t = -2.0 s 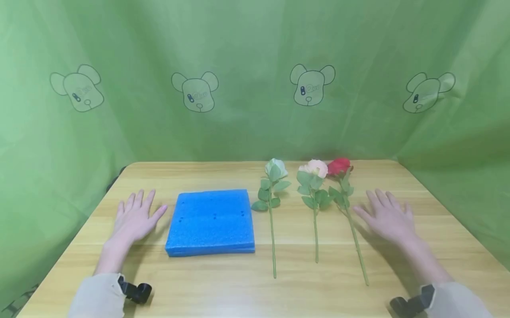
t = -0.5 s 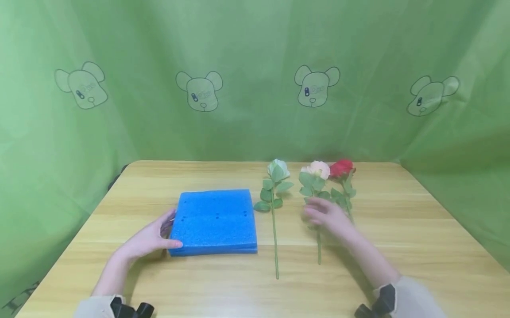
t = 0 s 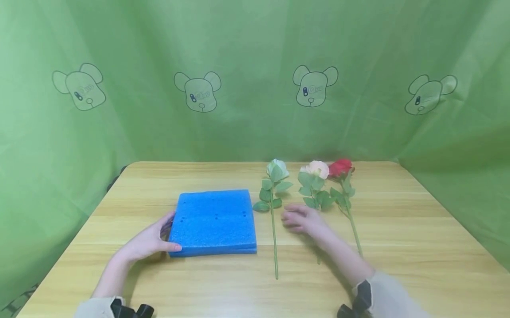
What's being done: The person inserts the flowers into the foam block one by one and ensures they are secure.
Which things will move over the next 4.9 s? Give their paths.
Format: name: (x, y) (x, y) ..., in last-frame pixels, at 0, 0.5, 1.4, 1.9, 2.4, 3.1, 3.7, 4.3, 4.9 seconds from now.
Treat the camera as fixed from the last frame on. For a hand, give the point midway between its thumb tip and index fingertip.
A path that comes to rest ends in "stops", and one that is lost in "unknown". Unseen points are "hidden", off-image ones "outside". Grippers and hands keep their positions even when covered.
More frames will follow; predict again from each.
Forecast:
pale green artificial rose: (272, 203) (272, 203) (271, 203) (271, 204) (284, 201) (282, 197) (279, 191) (271, 179) (257, 169)
right hand: (298, 210) (291, 212) (285, 216) (285, 220) (289, 219) (292, 213) (291, 207) (283, 205) (267, 202)

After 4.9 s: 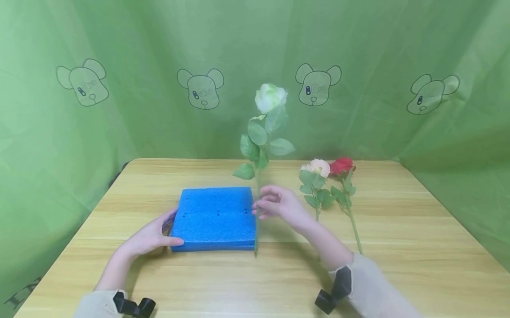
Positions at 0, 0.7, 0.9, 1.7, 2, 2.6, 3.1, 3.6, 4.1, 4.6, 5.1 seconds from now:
pale green artificial rose: (259, 166) (234, 153) (228, 151) (197, 145) (185, 149) (176, 152) (175, 155) (175, 159) (176, 161) stops
right hand: (269, 199) (246, 187) (240, 184) (210, 175) (199, 177) (193, 182) (192, 183) (193, 186) (193, 189) (194, 192) (195, 193)

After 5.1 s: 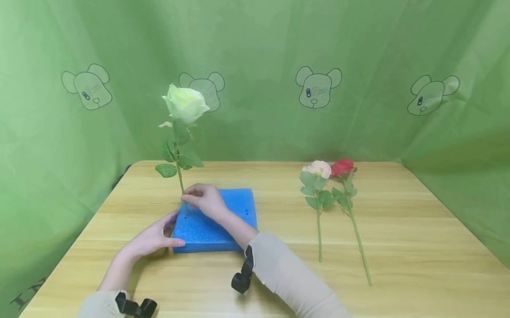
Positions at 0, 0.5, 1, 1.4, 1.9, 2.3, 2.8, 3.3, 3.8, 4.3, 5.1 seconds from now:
right hand: (196, 195) (201, 196) (218, 196) (244, 195) (284, 195) (314, 195) (335, 200) (338, 207) (332, 211) (328, 215) (328, 215)

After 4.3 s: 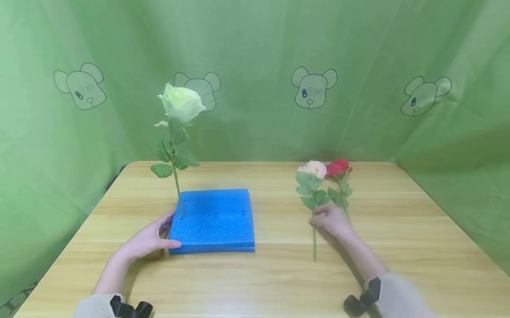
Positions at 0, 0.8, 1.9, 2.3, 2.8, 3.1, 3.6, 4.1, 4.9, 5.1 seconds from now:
pale pink artificial rose: (312, 204) (313, 202) (308, 190) (304, 187) (301, 183) (294, 176) (280, 163) (260, 158) (237, 155) (234, 154)
right hand: (324, 214) (324, 214) (321, 207) (316, 206) (312, 202) (304, 198) (290, 189) (272, 184) (248, 181) (244, 179)

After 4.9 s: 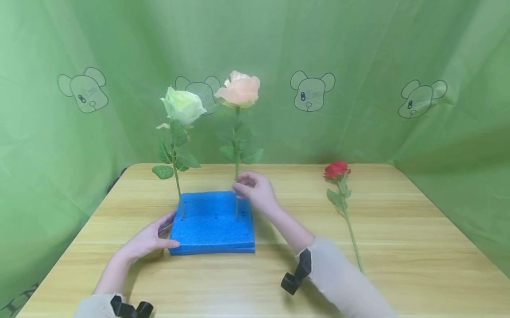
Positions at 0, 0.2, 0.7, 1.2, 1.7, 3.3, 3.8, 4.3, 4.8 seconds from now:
pale pink artificial rose: (237, 156) (234, 155) (224, 156) (217, 158) (214, 162) (214, 176) stops
right hand: (247, 182) (244, 181) (235, 180) (228, 182) (226, 185) (227, 197) (227, 197) (228, 197) (233, 195)

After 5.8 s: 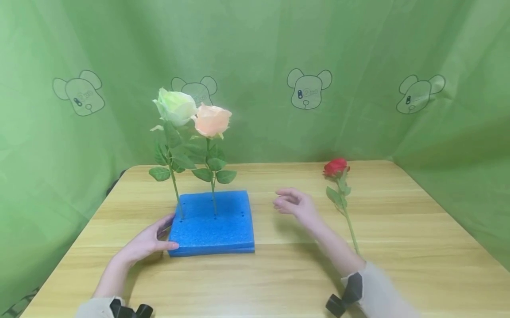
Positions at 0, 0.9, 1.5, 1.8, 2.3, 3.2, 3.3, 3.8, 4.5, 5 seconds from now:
red artificial rose: (346, 211) (346, 211) (346, 211) (346, 211) (346, 211) (345, 212) (345, 212) (343, 211) (341, 208) (341, 196)
right hand: (289, 196) (351, 202) (371, 206) (370, 210) (366, 216) (360, 219) (360, 219) (358, 219) (356, 222) (353, 214)

